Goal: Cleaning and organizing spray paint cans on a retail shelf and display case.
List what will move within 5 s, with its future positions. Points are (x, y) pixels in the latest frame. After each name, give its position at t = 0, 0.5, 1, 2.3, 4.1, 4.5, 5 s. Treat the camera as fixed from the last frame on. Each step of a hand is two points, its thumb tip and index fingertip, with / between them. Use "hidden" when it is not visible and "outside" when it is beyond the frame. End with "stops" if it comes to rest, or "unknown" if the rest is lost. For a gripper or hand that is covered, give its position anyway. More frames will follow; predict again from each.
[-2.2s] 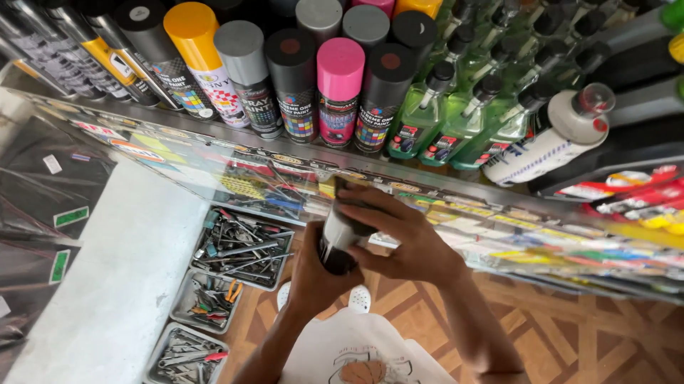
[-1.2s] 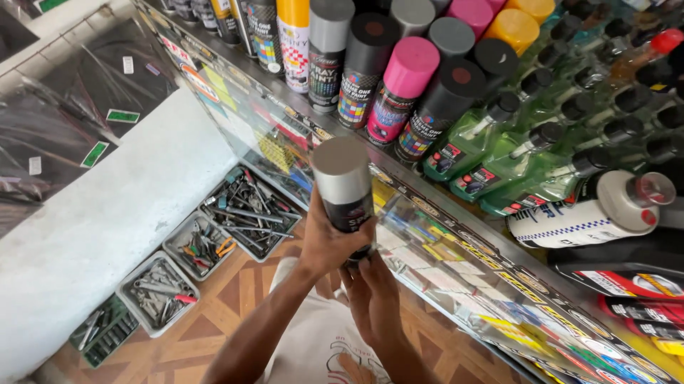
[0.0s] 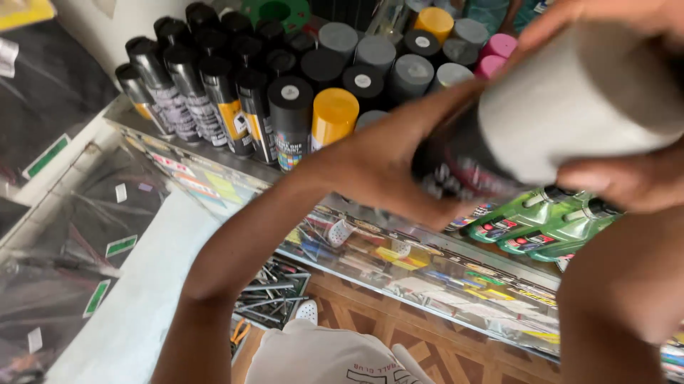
black spray can with silver cap: (529, 128) (435, 14) (435, 26) (402, 94) (396, 103) stops
black spray can with gray cap: (411, 78) hidden hidden hidden (502, 81) (438, 210) (488, 306)
small dark rag: hidden hidden outside hidden outside (596, 209) outside
left hand: (454, 223)/(510, 100) (465, 27)/outside (439, 55)/outside (394, 94)/(398, 31) (453, 174)/(489, 98) (427, 244)/(439, 203) (510, 342)/(492, 304)

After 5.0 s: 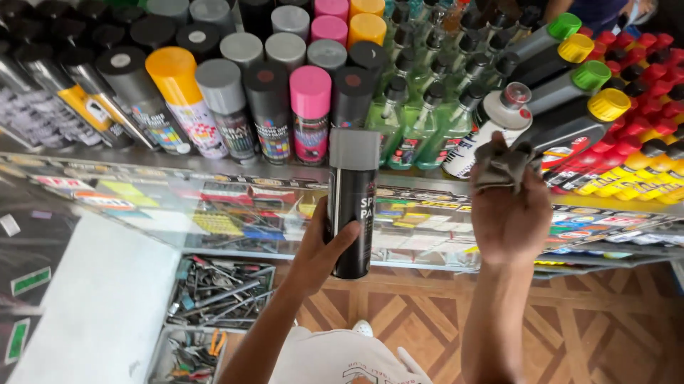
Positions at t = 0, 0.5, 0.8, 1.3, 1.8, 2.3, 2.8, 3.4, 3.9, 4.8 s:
black spray can with gray cap: (352, 205) (387, 248) (382, 244) (339, 238) (293, 227) (309, 235) (309, 234) (328, 237) (335, 236) (334, 233)
small dark rag: (502, 167) (434, 258) (436, 262) (394, 314) (432, 314) (322, 212) (325, 224) (346, 209) (359, 204) (359, 220)
left hand: (361, 223)/(354, 202) (401, 256)/(389, 234) (387, 250)/(380, 233) (343, 244)/(340, 230) (297, 237)/(296, 221) (293, 233)/(306, 224) (300, 237)/(307, 217) (318, 237)/(323, 218) (331, 243)/(331, 219) (336, 248)/(332, 225)
right hand: (524, 169)/(525, 143) (457, 246)/(441, 235) (446, 260)/(438, 242) (385, 307)/(385, 310) (420, 310)/(427, 299) (333, 228)/(320, 197) (305, 281)/(323, 224) (313, 272)/(344, 206) (323, 267)/(349, 207) (322, 316)/(348, 249)

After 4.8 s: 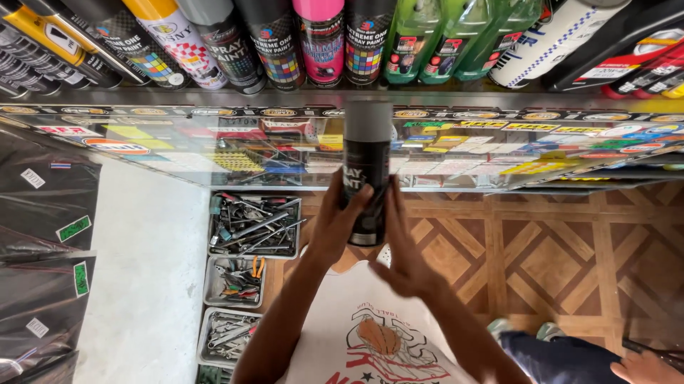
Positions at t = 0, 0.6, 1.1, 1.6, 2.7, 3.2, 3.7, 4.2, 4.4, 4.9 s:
black spray can with gray cap: (366, 174) (370, 182) (370, 179) (357, 186) (356, 170) (349, 171) (341, 167) (339, 168) (365, 177) (356, 176)
small dark rag: (396, 156) (396, 168) (396, 178) (373, 191) (374, 198) (370, 192) (376, 192) (373, 205) (381, 127) (372, 141)
left hand: (370, 190)/(362, 164) (371, 190)/(367, 165) (363, 186)/(364, 158) (368, 191)/(358, 163) (353, 175)/(358, 160) (347, 176)/(352, 156) (349, 168)/(344, 151) (336, 172)/(340, 158) (356, 168)/(364, 156) (355, 172)/(356, 160)
right hand: (361, 264)/(384, 190) (368, 243)/(389, 168) (367, 257)/(388, 179) (356, 266)/(375, 193) (357, 263)/(367, 201) (358, 259)/(368, 195) (362, 270)/(363, 198) (363, 277)/(363, 214) (364, 223)/(380, 150) (360, 238)/(368, 168)

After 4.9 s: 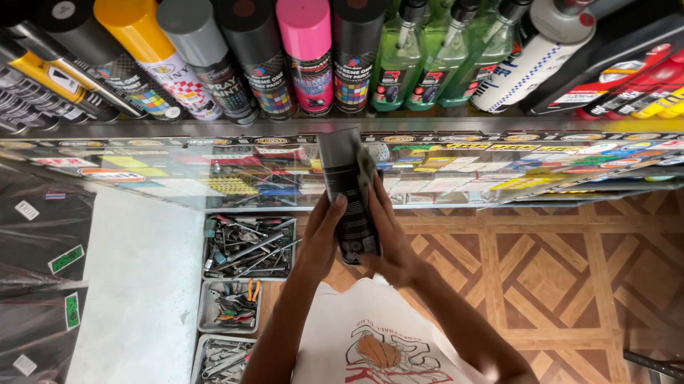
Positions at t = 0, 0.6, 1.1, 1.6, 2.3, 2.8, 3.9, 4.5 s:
black spray can with gray cap: (351, 197) (349, 211) (314, 182) (332, 191) (379, 233) (379, 221) (371, 212) (359, 253)
small dark rag: (366, 164) (357, 163) (364, 237) (389, 243) (418, 179) (409, 202) (394, 198) (383, 185)
left hand: (349, 194)/(351, 182) (353, 193)/(348, 195) (298, 169)/(320, 163) (322, 175)/(339, 166) (405, 262)/(388, 225) (407, 249)/(379, 215) (398, 250)/(367, 203) (368, 278)/(365, 231)
right hand: (356, 258)/(362, 189) (350, 253)/(351, 186) (363, 251)/(362, 234) (367, 259)/(372, 259) (413, 213)/(406, 173) (377, 263)/(392, 207) (364, 271)/(392, 206) (372, 237)/(373, 188)

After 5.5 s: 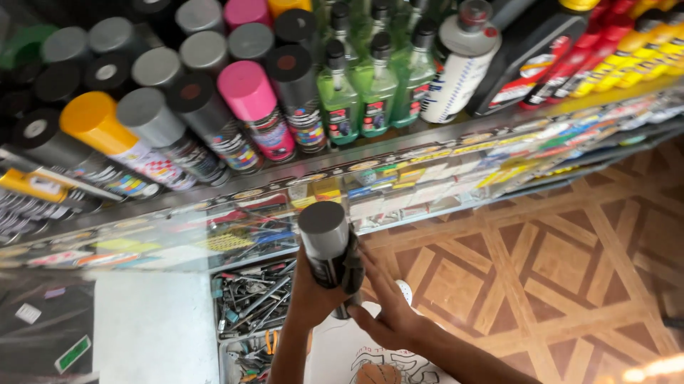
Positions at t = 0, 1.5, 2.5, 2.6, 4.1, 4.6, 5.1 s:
black spray can with gray cap: (329, 254) (403, 288) (446, 246) (435, 242) outside outside outside
small dark rag: (354, 267) (384, 237) (499, 224) (481, 239) hidden hidden hidden
left hand: (359, 288)/(331, 229) (408, 327)/(407, 271) (471, 275)/(448, 216) (462, 266)/(433, 213) outside outside (150, 9)/outside
right hand: (350, 306)/(355, 252) (440, 294)/(395, 229) (491, 253)/(494, 249) (480, 257)/(474, 251) unknown

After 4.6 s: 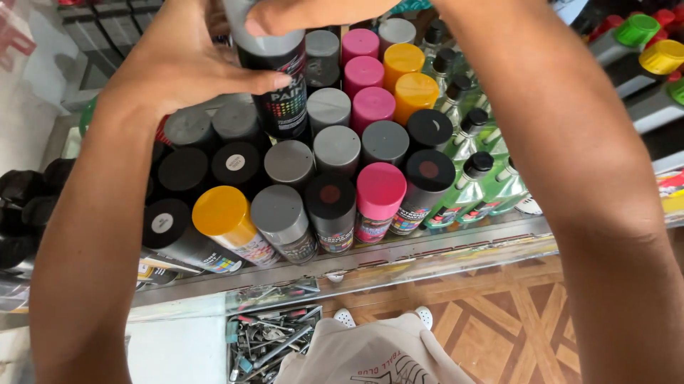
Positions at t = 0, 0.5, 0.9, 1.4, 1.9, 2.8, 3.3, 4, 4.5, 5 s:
black spray can with gray cap: (276, 66) (280, 75) (284, 106) (286, 119) (282, 125) (297, 123) (297, 123) (297, 123) (297, 123) hidden
Xtreme One spray can with black cap: (271, 101) (271, 101) (271, 101) (271, 101) (271, 101) (282, 75) (221, 18) (507, 276) (667, 370) (652, 380)
small dark rag: hidden hidden hidden (271, 85) (301, 93) (332, 70) (448, 146) (654, 281) (631, 332) (608, 382)
left hand: (270, 88)/outside (282, 119)/(283, 32) (269, 135)/(256, 43) (276, 140)/(272, 78) (270, 143)/(266, 83) (291, 109)/(250, 55) (245, 2)/outside (537, 305)/(505, 244) outside/(648, 315) outside/(599, 312)

